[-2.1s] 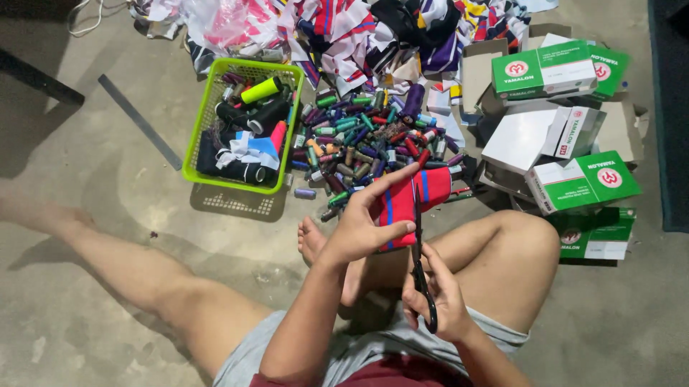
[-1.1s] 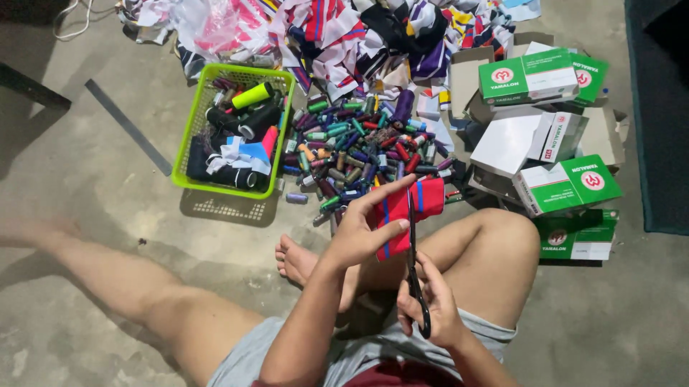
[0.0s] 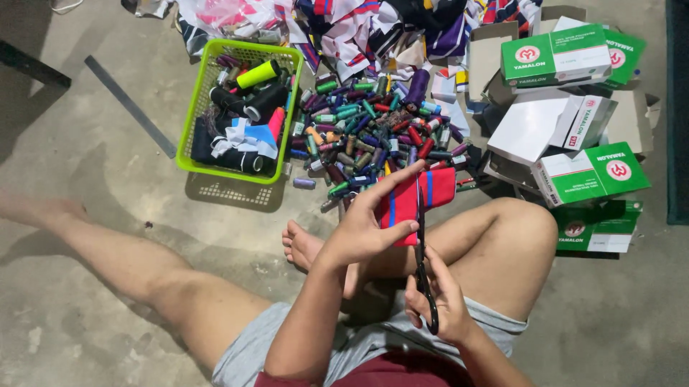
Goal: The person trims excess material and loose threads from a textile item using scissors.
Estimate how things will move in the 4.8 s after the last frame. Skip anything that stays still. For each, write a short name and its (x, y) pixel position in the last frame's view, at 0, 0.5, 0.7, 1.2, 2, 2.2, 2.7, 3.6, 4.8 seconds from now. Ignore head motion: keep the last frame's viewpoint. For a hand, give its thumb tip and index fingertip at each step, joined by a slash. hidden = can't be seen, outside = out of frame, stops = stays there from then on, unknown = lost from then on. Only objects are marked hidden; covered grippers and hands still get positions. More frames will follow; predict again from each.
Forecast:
red fabric with blue stripes: (413, 200) (414, 203) (413, 203) (413, 206) (413, 209) (412, 203) (407, 210) (408, 216) (396, 217)
black scissors: (422, 261) (423, 266) (422, 267) (421, 268) (419, 267) (418, 263) (417, 270) (414, 274) (414, 278)
left hand: (418, 222)/(420, 164) (419, 226)/(420, 163) (418, 226)/(420, 163) (418, 228)/(420, 167) (416, 230)/(418, 170) (418, 227)/(416, 165) (407, 241)/(413, 170) (412, 246)/(414, 172) (401, 236)/(405, 188)
right hand: (408, 292)/(417, 243) (408, 298)/(415, 246) (408, 300)/(415, 247) (405, 298)/(415, 249) (401, 296)/(417, 249) (402, 291)/(413, 243) (401, 300)/(408, 249) (395, 301)/(405, 255) (402, 314)/(402, 260)

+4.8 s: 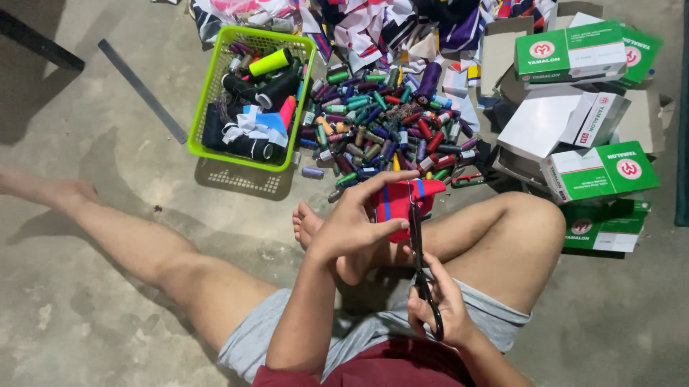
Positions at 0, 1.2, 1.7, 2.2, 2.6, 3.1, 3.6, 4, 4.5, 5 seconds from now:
red fabric with blue stripes: (406, 204) (418, 210) (421, 213) (421, 214) (421, 216) (424, 219) (420, 216) (426, 224) (431, 228) (430, 231)
black scissors: (420, 267) (423, 273) (425, 277) (424, 278) (423, 279) (423, 284) (426, 287) (430, 291) stops
left hand: (411, 223)/(416, 176) (415, 241)/(421, 172) (418, 246)/(421, 165) (419, 252)/(420, 173) (417, 255)/(418, 177) (417, 258)/(422, 181) (421, 233)/(434, 200) (429, 248)/(438, 195) (436, 267)/(445, 198) (435, 271)/(442, 196)
right hand: (408, 300)/(409, 249) (406, 310)/(413, 251) (408, 314)/(416, 254) (407, 315)/(416, 254) (404, 315)/(415, 255) (405, 317)/(419, 258) (409, 331)/(413, 263) (413, 338)/(420, 266) (411, 338)/(417, 274) (412, 341)/(418, 279)

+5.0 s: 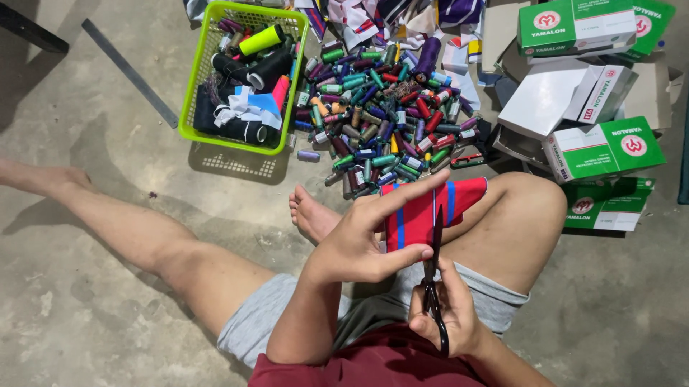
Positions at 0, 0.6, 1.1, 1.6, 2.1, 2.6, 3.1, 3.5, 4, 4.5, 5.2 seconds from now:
red fabric with blue stripes: (428, 211) (428, 212) (423, 214) (417, 214) (395, 197) (398, 203) (405, 208) (396, 195) (419, 178) stops
black scissors: (431, 277) (429, 276) (426, 276) (422, 275) (414, 274) (414, 272) (417, 275) (415, 260) (427, 244) stops
left hand: (433, 252)/(441, 174) (431, 251)/(434, 170) (426, 254)/(430, 172) (420, 252)/(422, 170) (398, 212)/(403, 171) (402, 233)/(407, 166) (409, 249)/(409, 168) (297, 187)/(301, 218) (332, 215)/(305, 207) (389, 194)/(379, 174) (398, 189)/(402, 188)
right hand: (410, 323)/(416, 261) (405, 313)/(417, 255) (400, 309)/(411, 258) (396, 307)/(408, 255) (399, 316)/(395, 254) (398, 318)/(396, 255) (402, 322)/(400, 258) (399, 303)/(398, 243) (412, 279)/(410, 226) (409, 278)/(411, 227) (403, 280)/(410, 228)

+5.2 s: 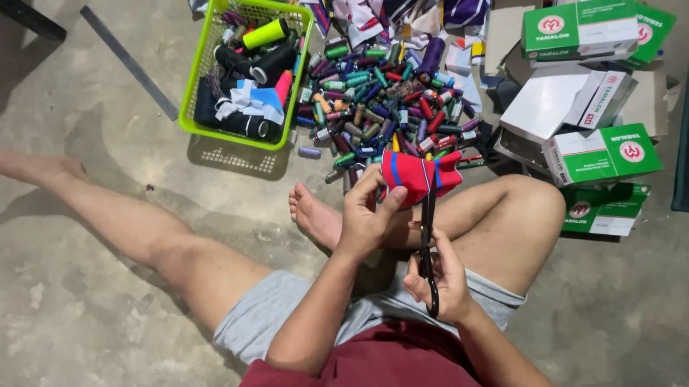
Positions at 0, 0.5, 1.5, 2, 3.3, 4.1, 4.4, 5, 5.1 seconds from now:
red fabric with blue stripes: (420, 176) (410, 182) (408, 186) (409, 189) (419, 194) (421, 195) (420, 188) (443, 175) (447, 173)
black scissors: (426, 245) (421, 253) (420, 260) (420, 260) (419, 256) (422, 259) (425, 250) (436, 254) (437, 252)
left hand: (402, 187)/(405, 186) (408, 204)/(413, 179) (410, 208)/(420, 180) (409, 209)/(412, 169) (423, 215)/(428, 170) (424, 216)/(431, 173) (425, 211)/(430, 166) (447, 201)/(458, 151) (449, 201)/(461, 147)
right hand: (404, 278)/(412, 227) (405, 291)/(403, 237) (409, 303)/(400, 245) (406, 301)/(402, 243) (402, 297)/(404, 238) (403, 296)/(406, 234) (409, 297)/(405, 233) (416, 296)/(417, 228) (417, 294)/(419, 227)

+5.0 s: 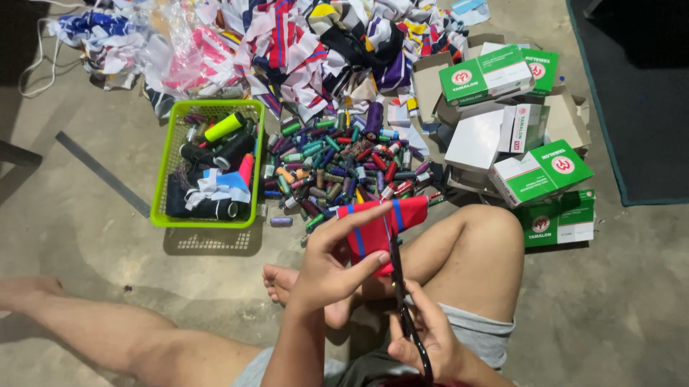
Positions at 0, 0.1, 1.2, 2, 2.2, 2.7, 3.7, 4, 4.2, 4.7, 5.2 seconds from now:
red fabric with blue stripes: (381, 229) (384, 227) (396, 236) (397, 246) (396, 245) (397, 242) (392, 249) (391, 249) (391, 250) (390, 252) (392, 256)
black scissors: (403, 301) (403, 299) (414, 300) (415, 306) (415, 305) (416, 304) (411, 312) stops
left hand: (390, 252)/(389, 206) (391, 251)/(391, 203) (401, 266)/(403, 212) (400, 275)/(405, 219) (401, 276)/(404, 220) (407, 278)/(400, 209) (394, 283)/(391, 218) (393, 286)/(388, 215) (393, 288)/(387, 215) (392, 289)/(385, 217) (395, 292)/(388, 222)
right hand: (389, 349)/(383, 278) (390, 347)/(385, 277) (399, 344)/(395, 280) (397, 349)/(395, 288) (396, 349)/(395, 288) (396, 343)/(401, 286) (397, 366)/(392, 300) (395, 365)/(391, 300) (394, 361)/(391, 302) (392, 354)/(393, 306) (391, 353)/(394, 305)

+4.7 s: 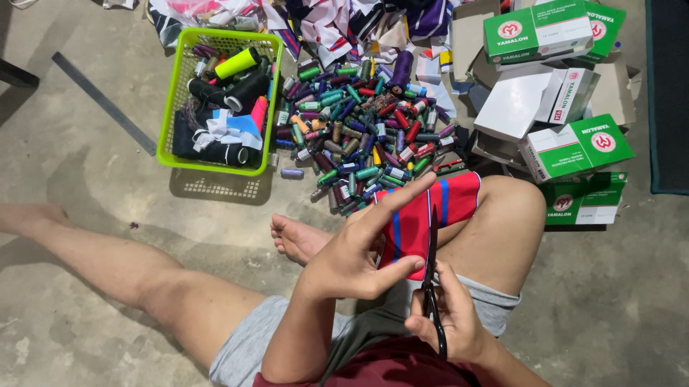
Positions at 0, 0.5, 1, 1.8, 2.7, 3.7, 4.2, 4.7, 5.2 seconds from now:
red fabric with blue stripes: (425, 219) (427, 224) (421, 219) (401, 195) (389, 197) (403, 219) (404, 227) (403, 231) (401, 233)
black scissors: (430, 282) (430, 283) (429, 281) (418, 277) (418, 287) (416, 285) (416, 288) stops
left hand: (422, 258)/(426, 180) (424, 262)/(428, 187) (419, 230)/(429, 185) (393, 213)/(407, 170) (392, 210)/(382, 150) (407, 245)/(404, 181) (406, 258)/(405, 194) (406, 261)/(405, 199) (404, 264)/(402, 199)
right hand: (407, 320)/(410, 273) (405, 318)/(410, 272) (406, 326)/(411, 265) (403, 322)/(398, 267) (409, 337)/(397, 276) (396, 329)/(399, 273) (393, 329)/(399, 268) (391, 326)/(397, 275) (388, 325)/(397, 281)

